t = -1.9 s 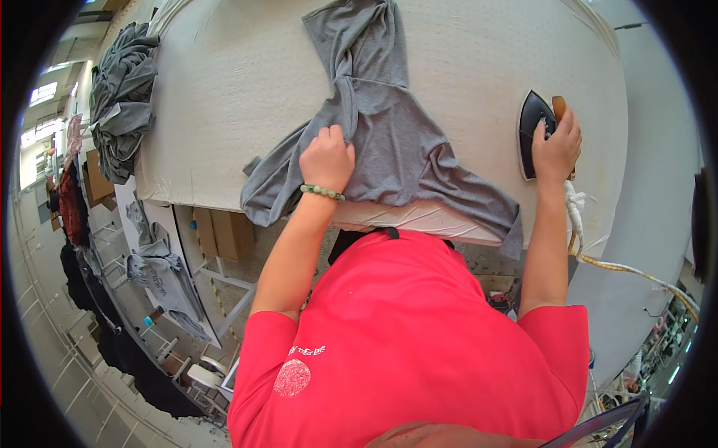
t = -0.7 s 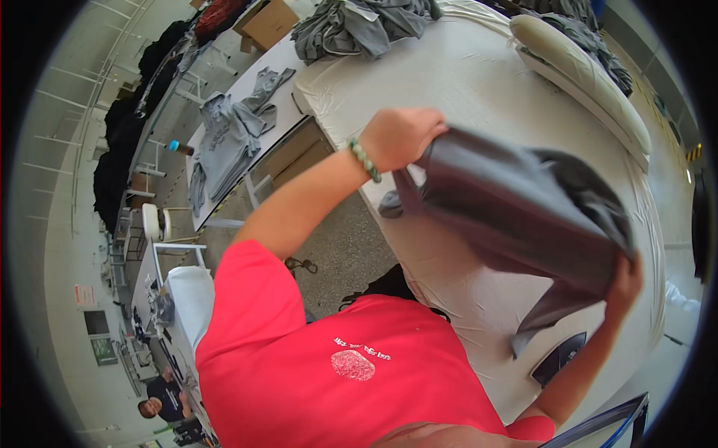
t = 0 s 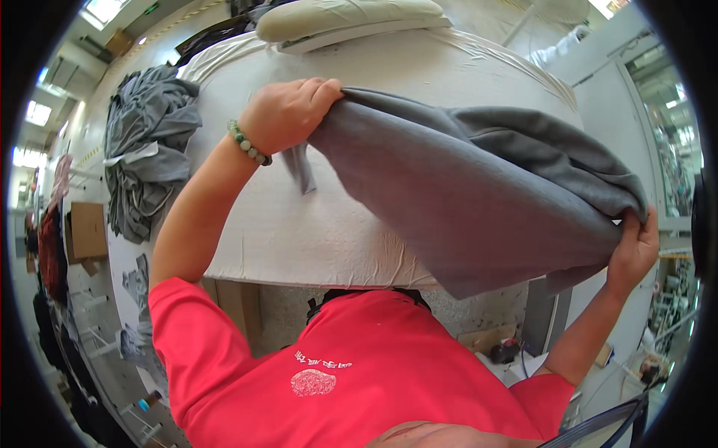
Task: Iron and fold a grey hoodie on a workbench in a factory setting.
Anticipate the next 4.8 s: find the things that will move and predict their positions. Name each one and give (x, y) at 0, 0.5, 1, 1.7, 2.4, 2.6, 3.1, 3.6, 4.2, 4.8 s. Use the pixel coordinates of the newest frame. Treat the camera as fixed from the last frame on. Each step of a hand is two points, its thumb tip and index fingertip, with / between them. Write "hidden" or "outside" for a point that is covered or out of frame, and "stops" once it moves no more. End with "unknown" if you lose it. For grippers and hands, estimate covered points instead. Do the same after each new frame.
grey hoodie with MERCI print: (488, 196) (481, 202) (569, 168) (405, 181) (400, 191) (399, 195) (389, 196) (376, 190) (384, 186) (388, 193)
left hand: (328, 99)/(334, 87) (436, 29)/(430, 24) outside/(495, 10) (340, 69)/(344, 68) (328, 203)/(334, 191) (239, 192)/(240, 189) (364, 252)/(378, 273) (355, 271)/(359, 272) (326, 253)/(316, 249) (457, 119)/(452, 119)
right hand: (633, 207)/(633, 194) (626, 218)/(626, 213) (645, 279)/(653, 274) (344, 254)/(348, 234) (326, 261)/(315, 241) (353, 268)/(348, 246) (486, 245)/(491, 242) (477, 240)/(483, 233) (472, 241)/(473, 240) (475, 248)/(478, 247)

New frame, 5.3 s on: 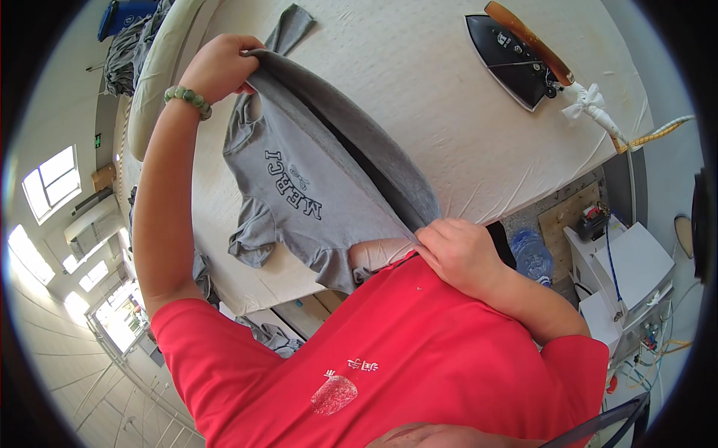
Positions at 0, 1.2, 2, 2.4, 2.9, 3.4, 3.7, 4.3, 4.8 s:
grey hoodie with MERCI print: (320, 174) (336, 160) (327, 165) (338, 158) (336, 165) stops
left hand: (249, 61)/(267, 58) (345, 47)/(340, 53) (287, 40)/(288, 40) (340, 31)/(329, 29) (360, 77)/(352, 62) (406, 128)/(384, 90) (410, 129)/(382, 88) (368, 209)/(342, 186) (322, 263)/(326, 268)
right hand: (423, 247)/(427, 240) (444, 202)/(455, 195) (438, 217)/(451, 217) (449, 198)/(455, 196) (443, 155)/(443, 138) (426, 136)/(424, 105) (460, 188)/(468, 174) (398, 160)/(386, 130) (400, 159)/(387, 128)

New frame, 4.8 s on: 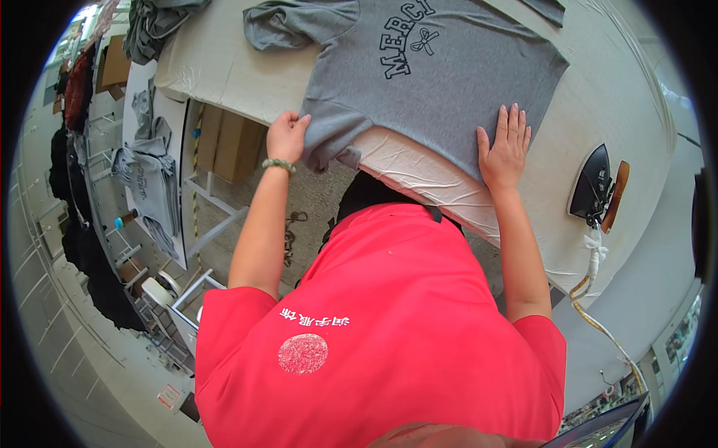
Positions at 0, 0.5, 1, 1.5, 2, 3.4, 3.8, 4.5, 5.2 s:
grey hoodie with MERCI print: (426, 67) (427, 62) (398, 52) (396, 54) (390, 59) (429, 51) (426, 47) (427, 52) (431, 64)
left hand: (310, 111)/(301, 119) (321, 95)/(321, 106) (328, 100)/(324, 104) (326, 101)/(321, 106) (321, 100)/(316, 104) outside outside outside/(357, 1) outside
right hand: (482, 128)/(505, 107) (351, 79)/(333, 70) (341, 40)/(335, 40) (341, 42)/(337, 40) (322, 48)/(309, 43) outside outside outside outside

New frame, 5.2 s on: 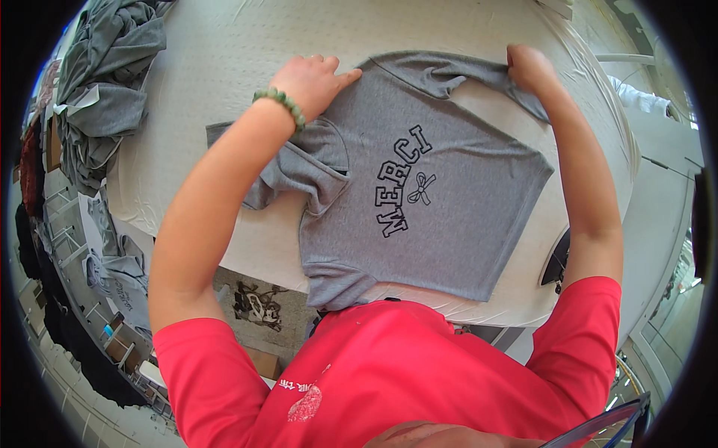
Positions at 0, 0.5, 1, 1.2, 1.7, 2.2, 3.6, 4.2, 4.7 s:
grey hoodie with MERCI print: (421, 190) (421, 190) (421, 190) (421, 190) (425, 194) (442, 194) (426, 215) (413, 203) (407, 215)
left hand: (321, 94)/(355, 70) (319, 103)/(366, 62) (314, 107)/(363, 62) (340, 92)/(374, 67) (442, 93)/(438, 89) (471, 136)/(484, 124) (349, 294)/(352, 283) (308, 246)/(303, 248) (314, 246)/(308, 248)
right hand: (521, 59)/(510, 47) (387, 46)/(374, 37) (446, 148)/(455, 125) (535, 172)/(548, 163) (532, 160)/(537, 156) (518, 161)/(536, 147) (567, 260)/(591, 256) (515, 229)/(519, 215) (330, 191)/(327, 185)

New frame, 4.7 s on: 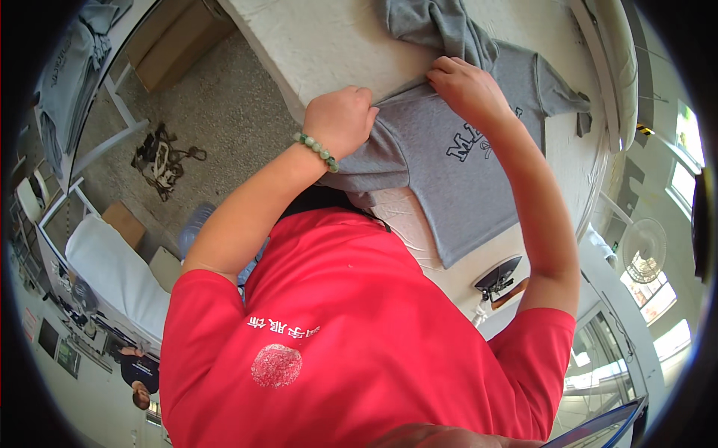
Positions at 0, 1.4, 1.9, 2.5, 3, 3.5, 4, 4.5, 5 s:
grey hoodie with MERCI print: (473, 151) (490, 167) (491, 169) (494, 168) (493, 168) (495, 160) (503, 168) stops
black steam iron with wooden handle: (500, 280) (500, 280) (500, 280) (500, 280) (500, 280) (500, 280) (500, 280) (498, 275) (441, 151)
left hand: (374, 110)/(361, 107) (378, 124)/(379, 114) (376, 122)/(375, 114) (381, 125)/(375, 112) (371, 113)/(355, 114) (363, 111)/(376, 83) (360, 97)/(419, 62) (357, 94)/(423, 58) (373, 104)/(429, 63)
right hand: (439, 83)/(438, 77) (403, 170)/(409, 170) (405, 179)/(407, 177) (398, 165)/(404, 164) (396, 118)/(404, 92) (380, 114)/(413, 75) (448, 205)/(474, 186) (508, 278)/(505, 284) (453, 163)/(469, 149)

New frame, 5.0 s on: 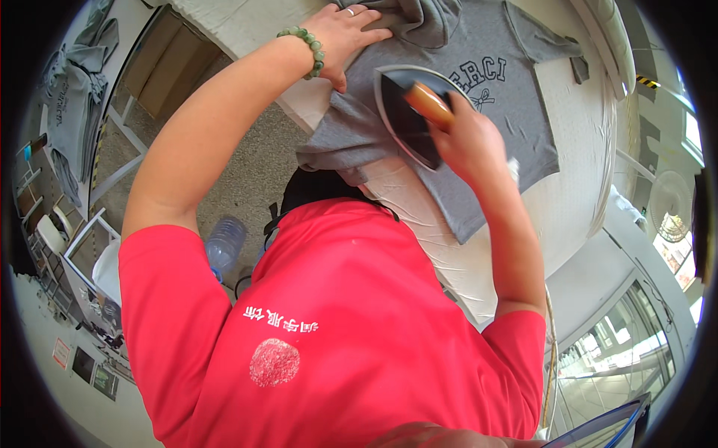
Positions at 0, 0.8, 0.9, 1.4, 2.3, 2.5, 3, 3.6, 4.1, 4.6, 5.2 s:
grey hoodie with MERCI print: (485, 103) (444, 140) (446, 142) (467, 104) (478, 95) stops
black steam iron with wooden handle: (420, 112) (345, 67) (350, 71) (452, 152) (408, 67) (385, 56) (523, 99) (551, 18) outside (533, 56) (536, 134)
left hand: (343, 81)/(389, 30) (317, 162)/(309, 162) (315, 164)/(308, 166) (357, 91)/(332, 78) (285, 60)/(281, 54) outside outside outside (435, 4)/outside outside (450, 3)/outside
right hand: (437, 123)/(454, 107) (377, 73)/(386, 59) (379, 81)/(383, 66) (470, 158)/(475, 126) (377, 117)/(385, 99) (356, 101)/(362, 89) (505, 129)/(522, 126) (518, 35)/(520, 53) (494, 4)/(504, 23) (514, 100)/(527, 91) (516, 160)/(529, 153)

